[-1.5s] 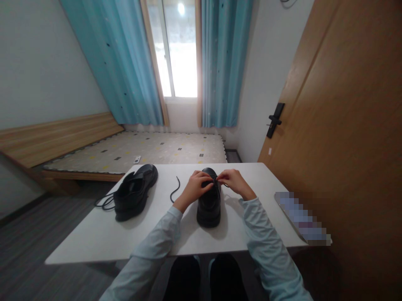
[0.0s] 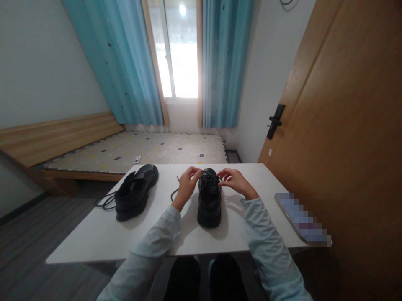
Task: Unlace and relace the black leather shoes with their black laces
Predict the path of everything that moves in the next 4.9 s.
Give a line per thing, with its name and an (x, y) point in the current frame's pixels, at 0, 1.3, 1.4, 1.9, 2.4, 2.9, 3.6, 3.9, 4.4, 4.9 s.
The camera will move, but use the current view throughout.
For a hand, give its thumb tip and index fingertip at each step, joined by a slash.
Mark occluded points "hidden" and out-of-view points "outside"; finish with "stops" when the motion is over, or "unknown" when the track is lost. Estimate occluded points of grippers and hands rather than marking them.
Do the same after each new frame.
black shoelace: (207, 180) (196, 180) (197, 179) (200, 184) (201, 183) (201, 180) (203, 180) (200, 179) stops
left hand: (201, 172)/(202, 173) (193, 173)/(193, 174) (196, 177)/(195, 177) (201, 184)/(199, 183) (203, 183)/(200, 182) (200, 179)/(199, 180) (201, 181)/(202, 179) (195, 177)/(196, 176) (196, 189)/(196, 188) (192, 178)/(192, 179)
right hand: (218, 184)/(217, 177) (210, 178)/(210, 179) (208, 180)/(208, 181) (205, 184)/(203, 183) (205, 184)/(204, 184) (207, 184)/(206, 184) (215, 178)/(218, 180) (215, 180)/(219, 182) (212, 198)/(212, 198) (209, 189)/(210, 186)

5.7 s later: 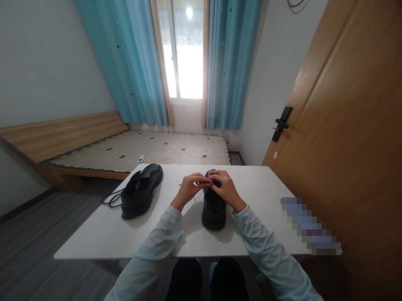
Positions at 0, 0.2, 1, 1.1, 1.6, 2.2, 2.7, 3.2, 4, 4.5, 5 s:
black shoelace: (209, 183) (209, 183) (219, 177) (219, 176) (229, 175) (230, 181) (224, 181) stops
left hand: (211, 184)/(211, 182) (211, 184)/(210, 180) (205, 178)/(207, 176) (208, 179)/(211, 177) (214, 187)/(220, 178) (215, 189)/(222, 184) (215, 189)/(220, 186) (215, 189)/(221, 186) (213, 179)/(215, 180) (217, 178)/(215, 180) (217, 182)/(219, 181)
right hand: (209, 183)/(206, 179) (208, 184)/(208, 183) (238, 163)/(238, 163) (240, 162)/(239, 162) (260, 160)/(256, 161) (253, 162)/(251, 164) (227, 178)/(226, 179) (226, 182)/(222, 182) stops

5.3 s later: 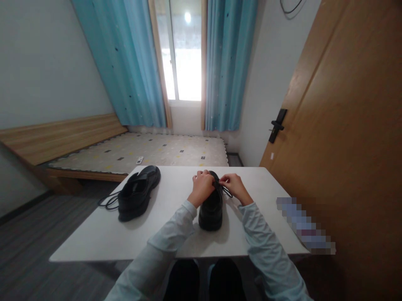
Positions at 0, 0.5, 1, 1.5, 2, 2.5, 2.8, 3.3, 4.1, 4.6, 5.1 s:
black shoelace: (219, 184) (212, 178) (204, 175) (199, 176) (199, 176) (199, 176) (199, 177) (199, 179) (207, 184) stops
left hand: (212, 184)/(214, 184) (207, 173)/(207, 174) (187, 164)/(186, 167) (174, 165)/(174, 167) (172, 164)/(171, 167) (168, 162)/(168, 166) (166, 163)/(166, 165) (167, 163)/(167, 167) (202, 183)/(202, 183) stops
right hand: (220, 182)/(219, 183) (212, 189)/(214, 176) (213, 191)/(214, 174) (213, 192)/(217, 176) (215, 181)/(216, 176) (219, 177)/(219, 177) (215, 181)/(218, 183) (217, 182)/(218, 183) (214, 180)/(214, 181) (209, 180)/(209, 184) (210, 182)/(208, 186)

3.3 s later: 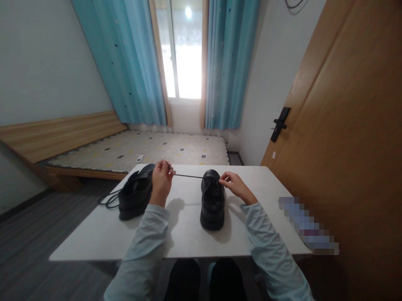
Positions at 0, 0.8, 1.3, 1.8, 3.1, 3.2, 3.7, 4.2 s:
black shoelace: (201, 177) (209, 183) (209, 183) (208, 184) (213, 179) (213, 180) (215, 177) (217, 179)
left hand: (169, 161)/(168, 165) (205, 182)/(205, 182) (204, 183)/(206, 181) (204, 184)/(205, 182) (204, 183)/(203, 184) (204, 183)/(203, 184) (206, 181)/(203, 179) (209, 188)/(206, 178)
right hand: (219, 181)/(220, 182) (216, 179)/(217, 179) (212, 179)/(211, 183) (212, 181)/(210, 184) (225, 168)/(224, 170) (226, 167)/(225, 170) (235, 163)/(233, 166) (239, 162)/(238, 166)

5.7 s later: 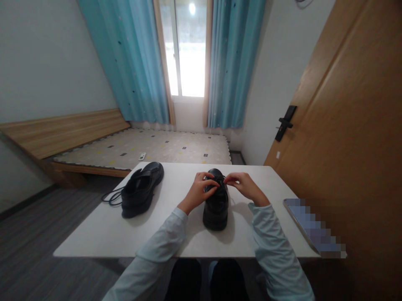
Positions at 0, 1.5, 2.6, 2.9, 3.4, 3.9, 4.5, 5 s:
left hand: (215, 188)/(219, 186) (220, 190)/(219, 186) (211, 178)/(213, 182) (215, 184)/(213, 188) (205, 173)/(205, 174) (210, 178)/(210, 177) stops
right hand: (226, 184)/(224, 184) (219, 191)/(220, 181) (221, 191)/(226, 181) (221, 190)/(225, 182) (227, 175)/(227, 178) stops

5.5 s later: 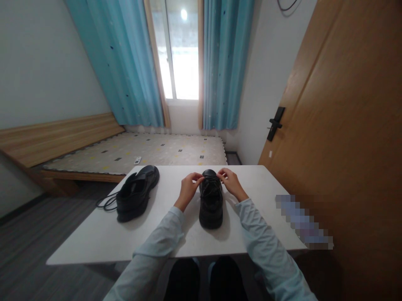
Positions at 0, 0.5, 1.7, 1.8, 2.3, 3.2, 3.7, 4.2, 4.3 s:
right hand: (217, 175)/(218, 176) (219, 176)/(220, 177) (220, 180)/(221, 182) (219, 179)/(220, 181) (213, 179)/(216, 180) (219, 183)/(216, 182) (218, 182)/(218, 182) (212, 181)/(212, 178) (212, 181)/(212, 178)

